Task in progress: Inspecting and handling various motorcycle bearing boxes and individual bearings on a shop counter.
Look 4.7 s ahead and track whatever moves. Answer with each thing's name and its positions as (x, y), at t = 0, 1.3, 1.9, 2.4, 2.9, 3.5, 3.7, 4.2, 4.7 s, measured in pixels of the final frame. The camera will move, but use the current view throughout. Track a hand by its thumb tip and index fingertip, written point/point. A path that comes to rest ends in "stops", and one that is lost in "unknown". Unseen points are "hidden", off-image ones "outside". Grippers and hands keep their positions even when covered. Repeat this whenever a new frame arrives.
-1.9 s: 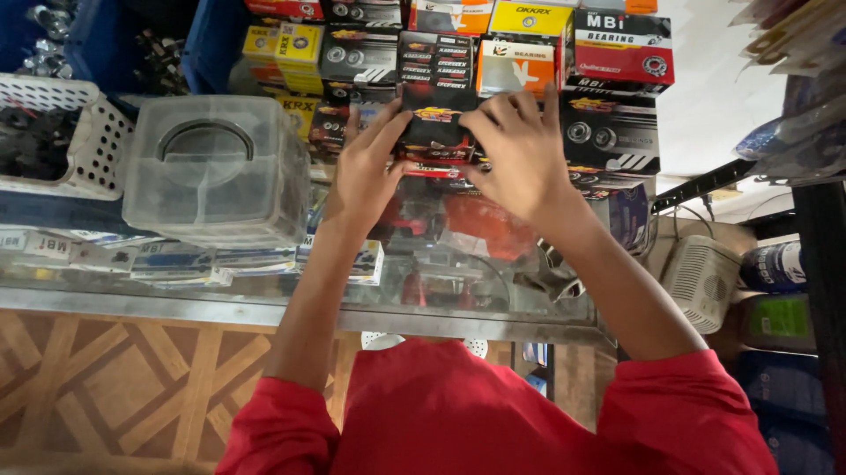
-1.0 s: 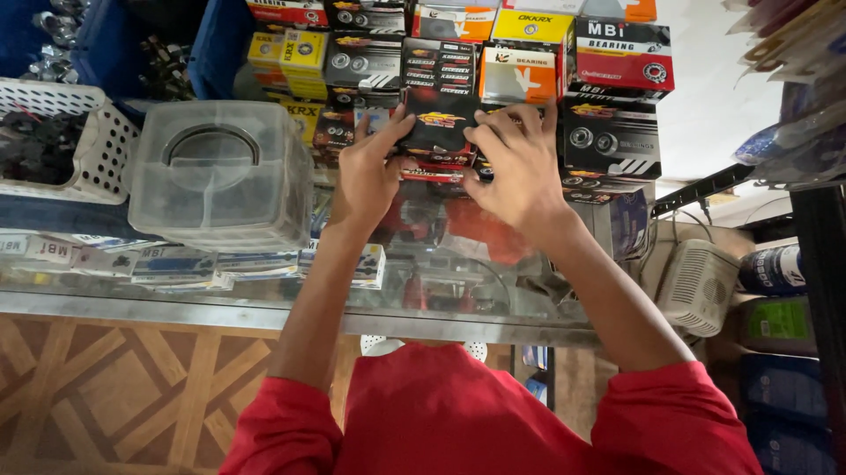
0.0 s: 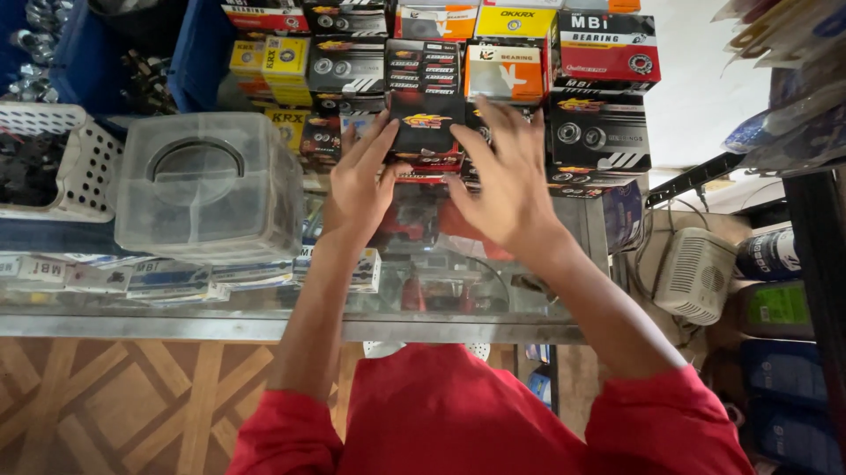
grey wiping cloth: (531, 282) (455, 281) (462, 286) (460, 282) (463, 283) (472, 282) (470, 285) (467, 291) (467, 291)
small white Koyo bearing box: (357, 128) (357, 128) (356, 139) (353, 136) (351, 138) (348, 191) (350, 200) (348, 222) (427, 220)
left hand: (410, 163)/(393, 119) (366, 194)/(317, 171) (383, 186)/(336, 177) (381, 182)/(339, 180) (383, 182)/(337, 176) (393, 239)/(331, 226) (385, 244)/(301, 206) (364, 251)/(314, 201) (365, 265)/(340, 211)
right hand: (457, 174)/(461, 133) (460, 295)/(457, 273) (459, 293)/(458, 272) (459, 295)/(454, 273) (461, 294)/(456, 273) (464, 294)/(462, 272) (433, 278)/(423, 218) (365, 254)/(351, 178) (433, 250)/(452, 194)

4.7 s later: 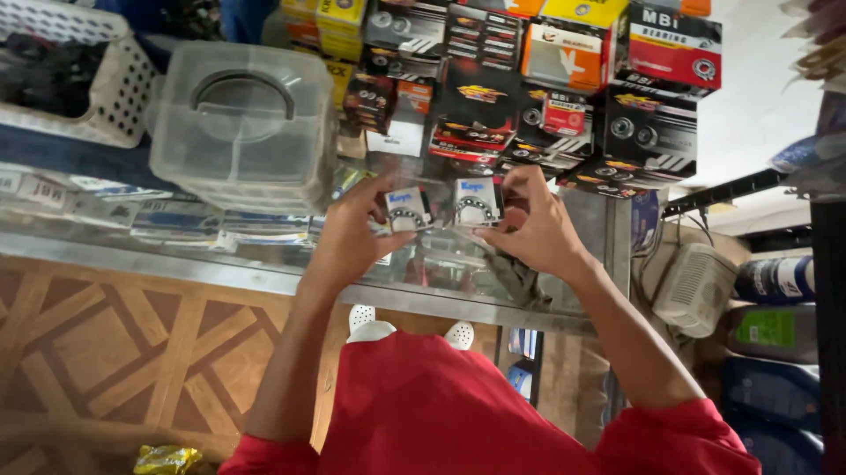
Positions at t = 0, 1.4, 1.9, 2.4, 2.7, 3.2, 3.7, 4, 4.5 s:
grey wiping cloth: (518, 278) (478, 248) (513, 264) (543, 263) (543, 270) (576, 265) (576, 270) (553, 272) (537, 253)
small white Koyo bearing box: (406, 210) (453, 253) (484, 274) (527, 275) (540, 275) (536, 277) (521, 296) (524, 287) (529, 260)
small white Koyo bearing box: (477, 201) (499, 201) stops
left hand: (410, 237)/(394, 177) (471, 294)/(413, 214) (503, 304)/(473, 217) (541, 316)/(505, 221) (549, 317)/(513, 219) (532, 310)/(527, 240) (504, 318)/(507, 270) (510, 308)/(508, 251) (536, 294)/(500, 249)
right hand: (480, 232)/(510, 177) (477, 325)/(476, 255) (517, 347)/(520, 274) (539, 328)/(550, 264) (543, 315)/(555, 272) (584, 288)/(579, 275) (595, 294)/(555, 258) (555, 302)/(545, 256) (543, 289)/(556, 258)

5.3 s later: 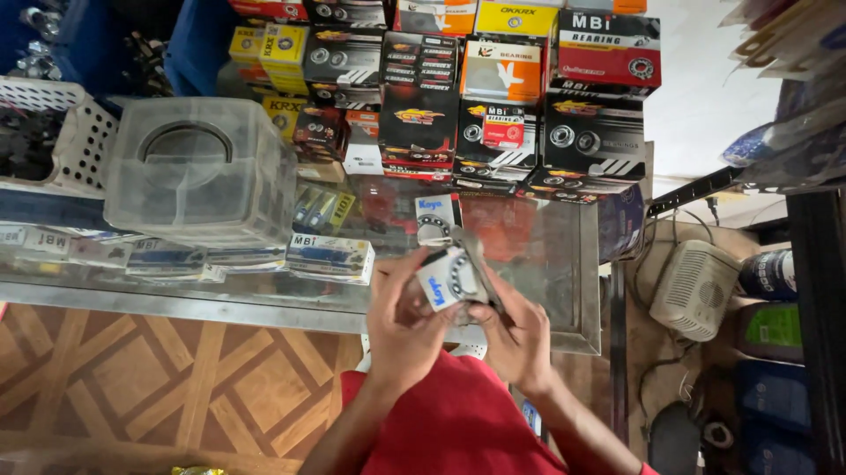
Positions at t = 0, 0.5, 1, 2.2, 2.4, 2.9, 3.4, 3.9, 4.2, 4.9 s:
grey wiping cloth: (478, 270) (467, 305) (444, 248) (446, 231) (467, 319) (475, 312) (453, 321) (483, 287) (485, 285) (420, 278)
small white Koyo bearing box: (449, 278) (454, 260) (438, 265) (464, 271) (453, 281) (461, 287) (456, 282) (443, 270) (454, 294) (373, 245)
left hand: (458, 303)/(422, 248) (449, 297)/(423, 259) (432, 289)/(418, 261) (477, 303)/(451, 239) (449, 306)/(449, 245) (440, 312)/(483, 265) (458, 312)/(454, 253) (436, 300)/(436, 247) (443, 309)/(452, 269) (361, 288)/(358, 225)
right hand: (472, 310)/(482, 265) (463, 338)/(487, 289) (449, 334)/(456, 269) (533, 282)/(456, 245) (512, 277)/(453, 277) (473, 292)/(452, 278) (471, 307)/(448, 268) (489, 302)/(486, 278) (470, 315)/(471, 253) (422, 309)/(414, 269)

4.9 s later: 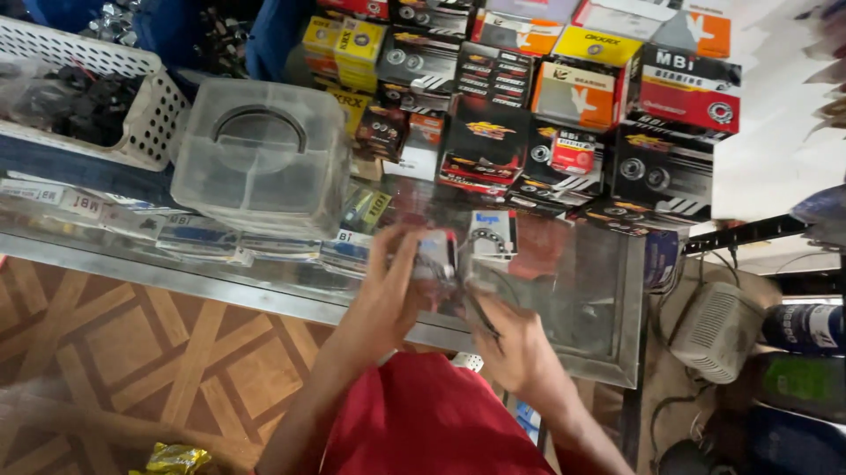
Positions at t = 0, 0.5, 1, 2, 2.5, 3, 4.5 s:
grey wiping cloth: (476, 293) (469, 277) (388, 241) (392, 234) hidden hidden (555, 282)
small white Koyo bearing box: (435, 255) (405, 229) (397, 195) (404, 159) (404, 143) (411, 134) (424, 152)
small white Koyo bearing box: (493, 232) (493, 232) (493, 232) (493, 232) (493, 232) (493, 232) (472, 248)
left hand: (415, 296)/(424, 233) (388, 257)/(395, 205) (372, 230)/(382, 172) (393, 220)/(386, 164) (388, 201)/(395, 158) (391, 191)/(404, 154) (469, 276)/(460, 213)
right hand: (475, 324)/(471, 283) (450, 270)/(451, 257) (393, 260)/(394, 226) (403, 237)/(407, 186) (390, 233)/(407, 162) (402, 219)/(412, 155) (535, 292)/(554, 227)

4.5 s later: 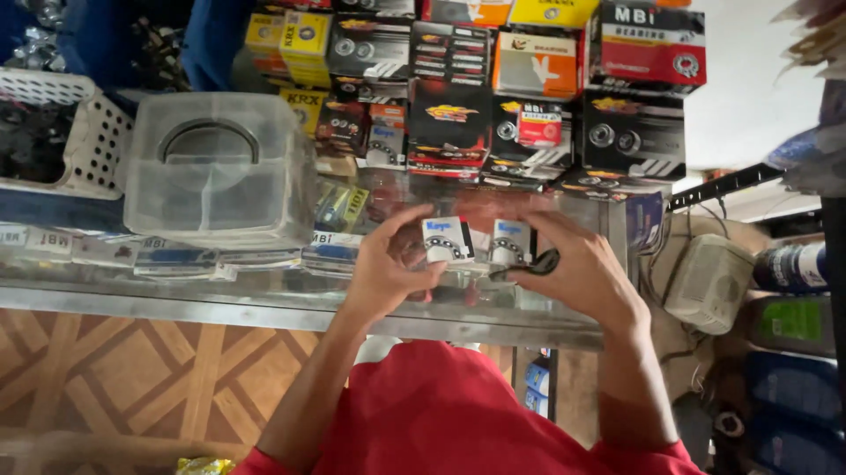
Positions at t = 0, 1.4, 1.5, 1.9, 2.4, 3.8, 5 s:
grey wiping cloth: (531, 264) (463, 245) (450, 234) (440, 233) (464, 250) (478, 243) (470, 236)
small white Koyo bearing box: (447, 239) (451, 261) (441, 264) (457, 245) (446, 263) (451, 259) (454, 272)
left hand: (444, 268)/(429, 205) (456, 293)/(442, 225) (462, 300)/(451, 230) (454, 295)/(438, 227) (450, 294)/(444, 246) (440, 292)/(420, 273) (465, 310)/(435, 233)
right hand: (513, 276)/(524, 208) (481, 302)/(463, 261) (469, 297)/(455, 256) (459, 312)/(440, 262) (492, 310)/(480, 265) (479, 288)/(494, 246) (490, 285)/(485, 252)

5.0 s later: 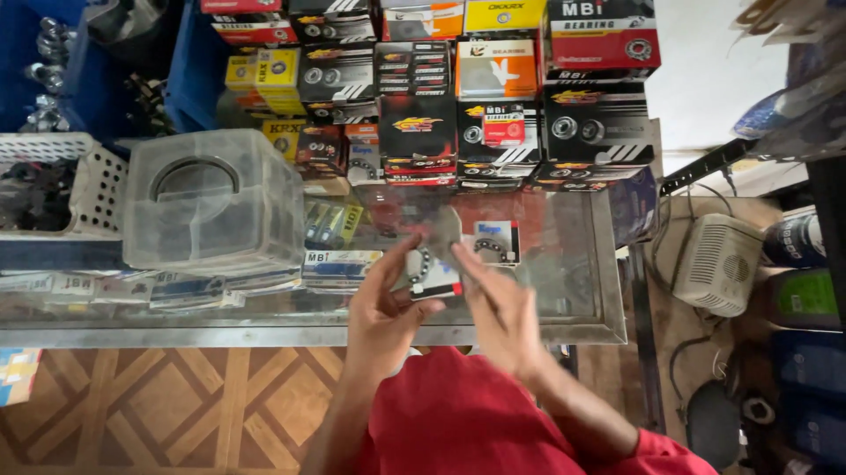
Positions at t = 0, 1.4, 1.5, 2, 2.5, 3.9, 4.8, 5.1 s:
grey wiping cloth: (447, 237) (476, 269) (461, 248) (419, 269) (384, 243) (393, 258) (518, 243) (544, 254)
small white Koyo bearing box: (434, 273) (436, 257) (423, 263) (378, 273) (346, 181) (362, 150) (371, 152) (371, 152)
small white Koyo bearing box: (496, 241) (496, 241) (496, 241) (496, 241) (496, 241) (496, 241) (491, 241) (518, 246)
left hand: (442, 308)/(407, 237) (454, 282)/(409, 247) (447, 282)/(402, 254) (394, 301)/(364, 241) (345, 207)/(320, 159) (355, 188)/(362, 157) (470, 281)/(459, 202) (467, 281)/(458, 218)
right hand: (471, 283)/(463, 251) (486, 270)/(465, 254) (468, 263)/(444, 245) (409, 266)/(403, 261) (374, 234)/(364, 210) (373, 243)/(371, 201) (480, 270)/(486, 211) (518, 275)/(524, 220)

